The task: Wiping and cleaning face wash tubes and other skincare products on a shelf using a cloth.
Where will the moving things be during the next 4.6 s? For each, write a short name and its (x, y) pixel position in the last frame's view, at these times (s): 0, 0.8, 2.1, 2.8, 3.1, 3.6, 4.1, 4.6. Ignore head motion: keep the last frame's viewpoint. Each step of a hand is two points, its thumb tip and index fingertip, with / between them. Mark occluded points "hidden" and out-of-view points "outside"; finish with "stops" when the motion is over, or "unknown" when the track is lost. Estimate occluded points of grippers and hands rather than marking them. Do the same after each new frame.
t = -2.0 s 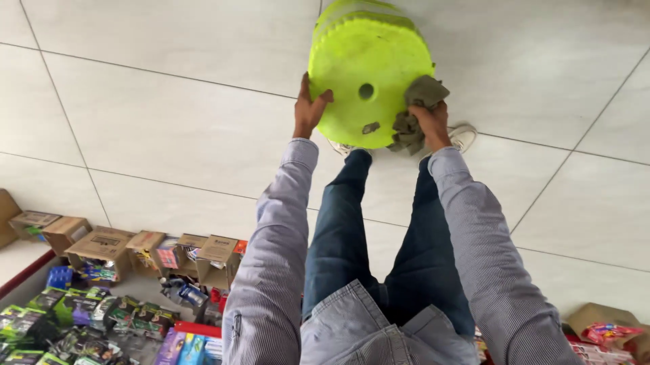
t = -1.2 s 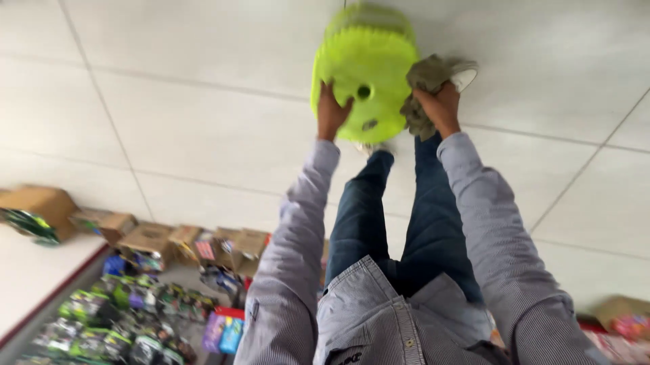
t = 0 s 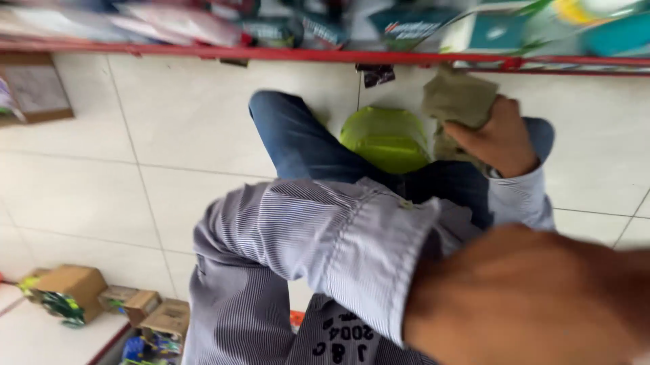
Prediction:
olive green cloth: (457, 106) (508, 108) outside outside outside outside (630, 5) outside
left hand: (584, 292)/(592, 254) (539, 222)/(543, 202) outside outside outside outside (575, 359)/outside (528, 315)/(603, 234)
right hand: (448, 127)/(450, 99) (475, 133)/(494, 102) (625, 57)/outside (624, 61)/outside (622, 46)/outside (591, 31)/outside (623, 34)/outside outside

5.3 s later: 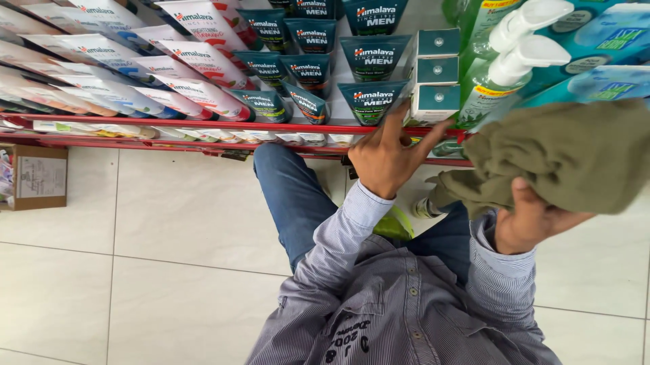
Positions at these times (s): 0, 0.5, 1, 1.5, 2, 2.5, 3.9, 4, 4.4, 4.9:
olive green cloth: (548, 160) (532, 186) (494, 175) (463, 164) (489, 184) (484, 155) (549, 187) (549, 192) (543, 195) (534, 197)
small white and teal carton: (435, 103) (432, 140) (432, 180) (399, 176) (397, 145) (398, 187) (399, 122) (404, 118) (407, 109) (395, 86)
left hand: (444, 126)/(408, 104) (435, 150)/(409, 121) (436, 188)/(430, 158) (405, 202)/(403, 155) (404, 173)/(382, 129) (399, 200)/(414, 155) (395, 143)/(411, 112) (400, 137)/(417, 107) (390, 144)/(415, 95) (427, 108)/(427, 86)
right hand: (520, 177)/(608, 155) (498, 209)/(602, 185) (496, 179)/(504, 143) (481, 163)/(477, 129) (437, 187)/(473, 161) (444, 173)/(468, 129) (514, 193)/(577, 168) (516, 195)/(564, 178) (512, 199)/(564, 179) (501, 204)/(548, 180)

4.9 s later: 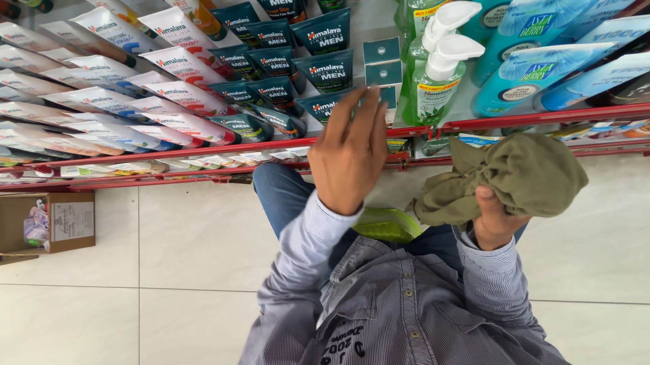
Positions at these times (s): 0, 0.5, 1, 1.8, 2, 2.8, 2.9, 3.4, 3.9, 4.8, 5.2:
olive green cloth: (510, 177) (505, 181) (504, 179) (465, 123) (445, 115) (399, 125) (408, 118) (411, 116) (407, 128) (477, 133) (475, 127)
small white and teal carton: (382, 51) (388, 47) (392, 44) (376, 149) (358, 143) (341, 124) (342, 130) (345, 143) (346, 140) (342, 6) (341, 27)
left hand: (381, 107)/(374, 88) (378, 26)/(375, 29) (378, 22)/outside (386, 155)/(322, 174) (357, 148)/(304, 161) (346, 144)/(352, 132) (352, 152)/(359, 135) (348, 147)/(300, 104) (329, 157)/(356, 131) (334, 20)/outside (331, 34)/(328, 7)
right hand: (480, 189)/(521, 160) (473, 191)/(508, 168) (473, 188)/(512, 160) (451, 152)/(467, 98) (447, 142)/(466, 78) (382, 142)/(419, 99) (399, 127)/(429, 87) (427, 125)/(434, 79) (424, 108)/(411, 86) (439, 129)/(517, 96) (426, 118)/(508, 88)

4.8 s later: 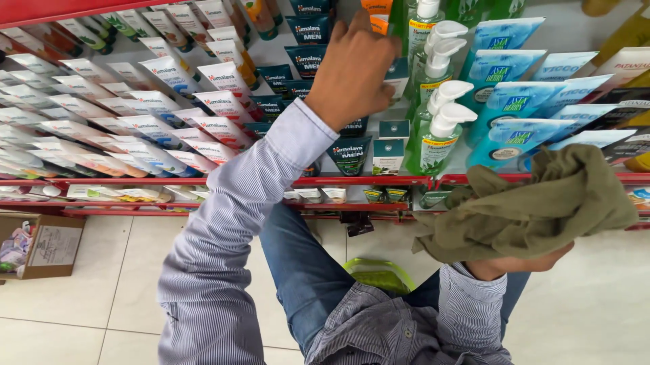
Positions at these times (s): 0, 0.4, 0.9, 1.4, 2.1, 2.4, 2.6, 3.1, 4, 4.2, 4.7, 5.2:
olive green cloth: (528, 206) (529, 201) (526, 204) (532, 207) (529, 204) (520, 195) (518, 173) (505, 190) (484, 191) (482, 192) (491, 206) (512, 214)
small white and teal carton: (396, 77) (387, 90) (389, 91) hidden hidden hidden hidden (401, 83) stops
small white and teal carton: (394, 130) (394, 130) (394, 130) (395, 119) (400, 117) (407, 89) (403, 95) (447, 189) (439, 203) (419, 205) (386, 136) (398, 91)
left hand: (385, 87)/(391, 55) (375, 95)/(376, 73) (382, 97)/(381, 71) (394, 112)/(405, 116) (391, 119)/(403, 96) (395, 108)/(403, 81) (395, 116)/(392, 85) (456, 213)/(437, 173) (433, 205)/(418, 180) (416, 205)/(402, 187) (379, 154)/(335, 141) (388, 87)/(414, 45)
right hand: (490, 197)/(569, 176) (478, 186)/(562, 169) (461, 219)/(509, 203) (469, 246)/(506, 225) (524, 183)/(559, 139) (532, 183)/(558, 137) (532, 177)/(561, 135) (497, 195)/(513, 169) (479, 206)/(492, 173) (492, 212)/(503, 163) (504, 206)/(500, 159) (515, 206)/(549, 181)

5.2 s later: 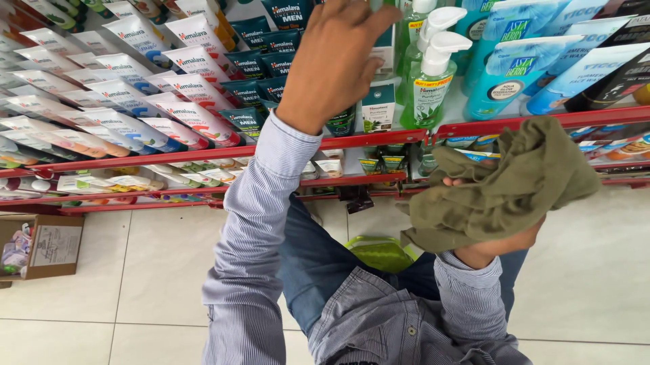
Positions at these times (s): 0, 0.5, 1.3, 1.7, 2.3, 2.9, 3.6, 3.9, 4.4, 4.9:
olive green cloth: (503, 186) (504, 185) (490, 180) (485, 180) (486, 179) (492, 184) (432, 136) (485, 148) (541, 166) (597, 164)
dark teal Himalaya Men face wash tube: (341, 122) (341, 122) (341, 122) hidden hidden (348, 107) (389, 107) (432, 163) (454, 173) (484, 192)
left hand: (372, 61)/(395, 13) (365, 58)/(374, 38) (377, 69)/(377, 39) (388, 99)/(380, 72) (386, 99)/(385, 69) (337, 92)/(339, 85) (388, 107)/(383, 107) (412, 133)/(420, 120) (437, 216)/(433, 166) (438, 228)/(440, 175)
right hand: (506, 177)/(539, 150) (517, 185)/(535, 146) (471, 173)/(522, 150) (494, 179)/(522, 147) (517, 182)/(519, 136) (532, 189)/(527, 146) (408, 169)/(443, 109) (464, 171)/(476, 121) (515, 167)/(548, 148) (541, 171)/(578, 158)

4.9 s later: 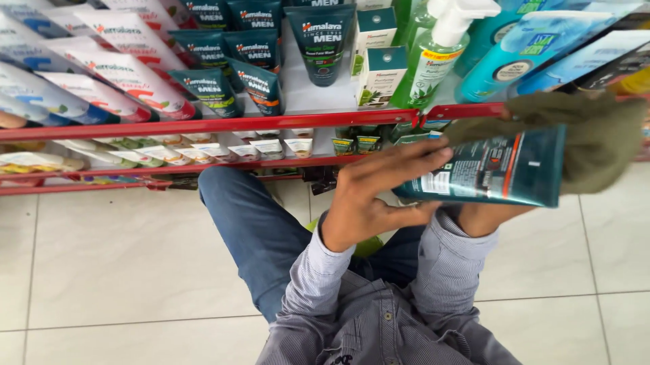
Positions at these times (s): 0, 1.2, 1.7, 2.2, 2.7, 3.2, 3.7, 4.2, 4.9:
olive green cloth: (574, 132) (534, 132) (468, 104) (459, 117) (461, 117) (466, 114) (461, 114) stops
dark teal Himalaya Men face wash tube: (482, 167) (468, 129) (387, 136) (341, 122) (307, 121) (294, 98) (324, 72) (322, 71) (324, 67)
left hand: (437, 208)/(444, 152) (427, 171)/(406, 130) (423, 180)/(393, 107) (375, 136)/(326, 100) (344, 128)/(291, 97) (335, 103)/(272, 87) (344, 91)/(293, 67) stops
right hand: (522, 141)/(554, 127) (522, 155)/(510, 112) (496, 131)/(476, 90) (497, 127)/(484, 86) (506, 127)/(492, 88) (512, 126)/(500, 86) (506, 128)/(495, 89) stops

